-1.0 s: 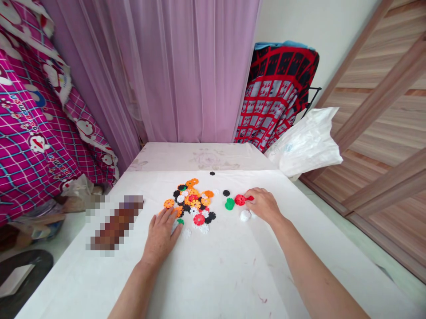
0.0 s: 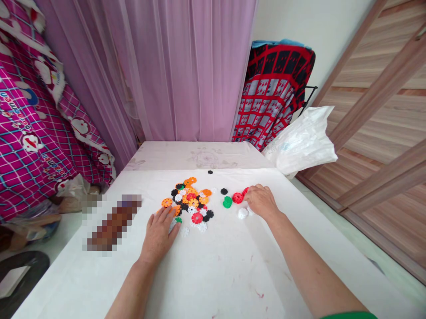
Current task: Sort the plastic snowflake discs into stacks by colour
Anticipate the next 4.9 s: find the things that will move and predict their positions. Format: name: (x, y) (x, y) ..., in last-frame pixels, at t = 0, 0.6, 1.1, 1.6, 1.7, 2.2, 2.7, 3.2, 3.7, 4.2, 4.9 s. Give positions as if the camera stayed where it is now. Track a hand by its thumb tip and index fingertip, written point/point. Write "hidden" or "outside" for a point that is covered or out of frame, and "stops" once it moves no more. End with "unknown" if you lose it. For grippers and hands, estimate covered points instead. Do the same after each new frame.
red snowflake disc: (196, 218) (196, 218) (196, 217) (212, 201) (234, 189) (240, 194) stops
left hand: (177, 223)/(175, 210) (175, 221)/(175, 210) (175, 221)/(175, 210) (175, 221)/(176, 210) (175, 221)/(175, 210) (175, 221)/(175, 209) (175, 221)/(175, 209) (176, 222)/(175, 210) (176, 222)/(176, 210) (178, 223)/(180, 210) (183, 225)/(185, 214)
right hand: (250, 198)/(246, 203) (206, 207)/(205, 208) (197, 223)/(196, 214) (212, 207)/(211, 194) (229, 197)/(229, 186) (240, 199)/(237, 189) (246, 188)/(241, 187) (211, 194)/(203, 197) (207, 197)/(202, 201) (192, 210)/(188, 214) (207, 208)/(206, 208)

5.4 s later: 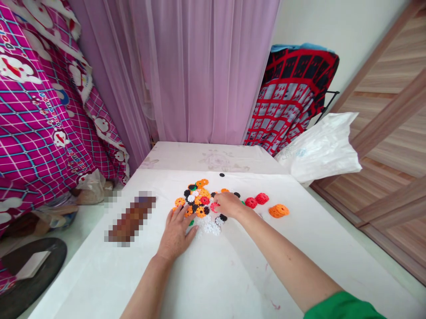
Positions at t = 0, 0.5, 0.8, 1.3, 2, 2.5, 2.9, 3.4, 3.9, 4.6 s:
red snowflake disc: (214, 206) (256, 192) (253, 199) stops
red snowflake disc: (204, 200) (204, 200) (204, 200) (204, 200) (204, 200) (209, 198) (208, 196) (204, 197) (203, 201) (250, 187)
left hand: (194, 225)/(196, 214) (193, 224)/(194, 214) (192, 224)/(193, 214) (192, 224)/(193, 214) (179, 216)/(184, 209) stops
right hand: (216, 210)/(215, 207) (259, 189)/(255, 189) (256, 196)/(251, 196) (255, 199)/(246, 193) (203, 206)/(202, 201) (215, 200)/(209, 199) (206, 203)/(207, 198) (201, 203)/(205, 195) (204, 205)/(203, 199) (247, 193)/(246, 189)

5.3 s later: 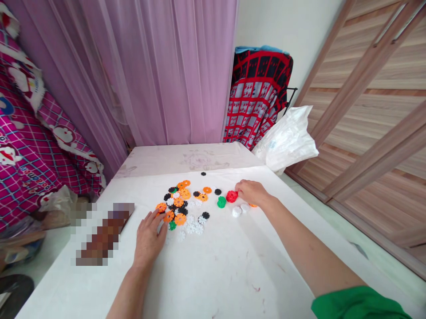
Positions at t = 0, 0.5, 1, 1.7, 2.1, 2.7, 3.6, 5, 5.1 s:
white snowflake disc: hidden hidden hidden hidden (201, 228) (207, 215) (204, 222) (249, 207) (247, 206)
left hand: (163, 223)/(165, 215) (164, 223)/(165, 215) (164, 223)/(166, 216) (165, 223)/(167, 216) (173, 231)/(173, 219) (198, 241)/(193, 222) (183, 241)/(182, 227) (178, 242)/(179, 230) (178, 241)/(178, 229)
right hand: (240, 193)/(237, 194) (244, 198)/(242, 200) (234, 195)/(224, 194) (234, 198)/(225, 195) (205, 235)/(200, 235) (211, 222)/(205, 212) (206, 224)/(199, 222) (248, 208)/(250, 206) (247, 208)/(250, 207)

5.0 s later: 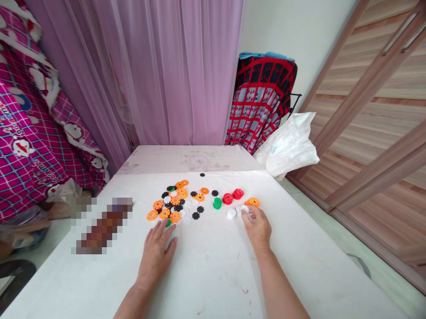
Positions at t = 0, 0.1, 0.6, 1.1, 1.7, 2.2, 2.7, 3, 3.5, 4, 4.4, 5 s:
white snowflake disc: (188, 215) (188, 215) (188, 215) (188, 215) (190, 223) (232, 212) stops
white snowflake disc: hidden hidden hidden (175, 230) (175, 230) (175, 230) (175, 230) (175, 230) (178, 229) (235, 218) (240, 209) (239, 210)
left hand: (172, 238)/(174, 227) (172, 238)/(174, 226) (171, 237)/(173, 225) (171, 235)/(173, 226) (172, 237)/(173, 226) (172, 236)/(173, 227) (167, 233)/(169, 225) (154, 229)/(160, 222) (171, 235)/(162, 218) (182, 222)/(173, 207) (168, 226)/(161, 212) (157, 226)/(164, 218)
right hand: (242, 210)/(245, 209) (242, 210)/(246, 210) (240, 210)/(243, 209) (192, 223)/(192, 221) (189, 227)/(191, 224) (232, 212)/(235, 213) (229, 214)/(231, 213) (191, 233)/(192, 231) (181, 232)/(182, 227) (229, 215)/(231, 213) (241, 210)/(243, 209) (195, 222)/(189, 217)

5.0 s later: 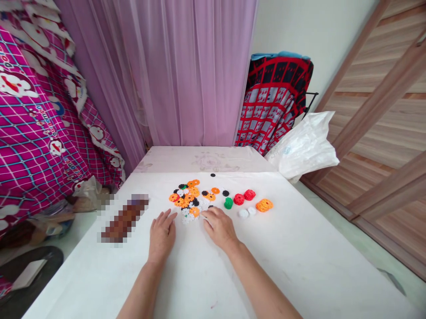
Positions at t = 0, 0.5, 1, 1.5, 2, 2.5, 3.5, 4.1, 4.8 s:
white snowflake disc: (202, 215) (206, 216) (207, 216) (248, 210) (246, 211) (252, 209) hidden hidden hidden
white snowflake disc: hidden hidden hidden (212, 207) (212, 207) (211, 208) (252, 210) stops
left hand: (171, 221)/(177, 214) (179, 226)/(186, 219) (178, 225)/(182, 217) stops
right hand: (207, 219)/(201, 214) (212, 216)/(206, 212) (208, 219)/(207, 216) (248, 212)/(250, 209) (241, 212)/(243, 208) (211, 207)/(214, 207) (259, 211)/(258, 208) (255, 212)/(253, 208) (255, 214)/(249, 205)

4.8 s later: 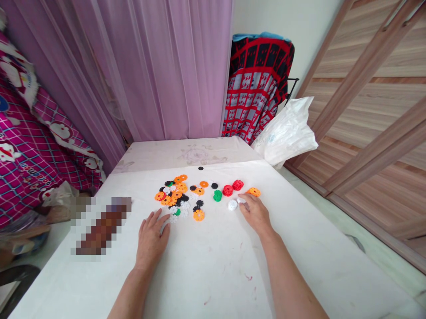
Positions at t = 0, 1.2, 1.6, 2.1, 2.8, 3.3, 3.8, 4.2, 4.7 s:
right hand: (243, 204)/(238, 195) (248, 209)/(245, 198) (246, 208)/(236, 193) (246, 205)/(233, 201) (243, 207)/(233, 203) (243, 206)/(234, 204) (235, 206)/(225, 203) (234, 207)/(231, 208) (203, 218)/(200, 218)

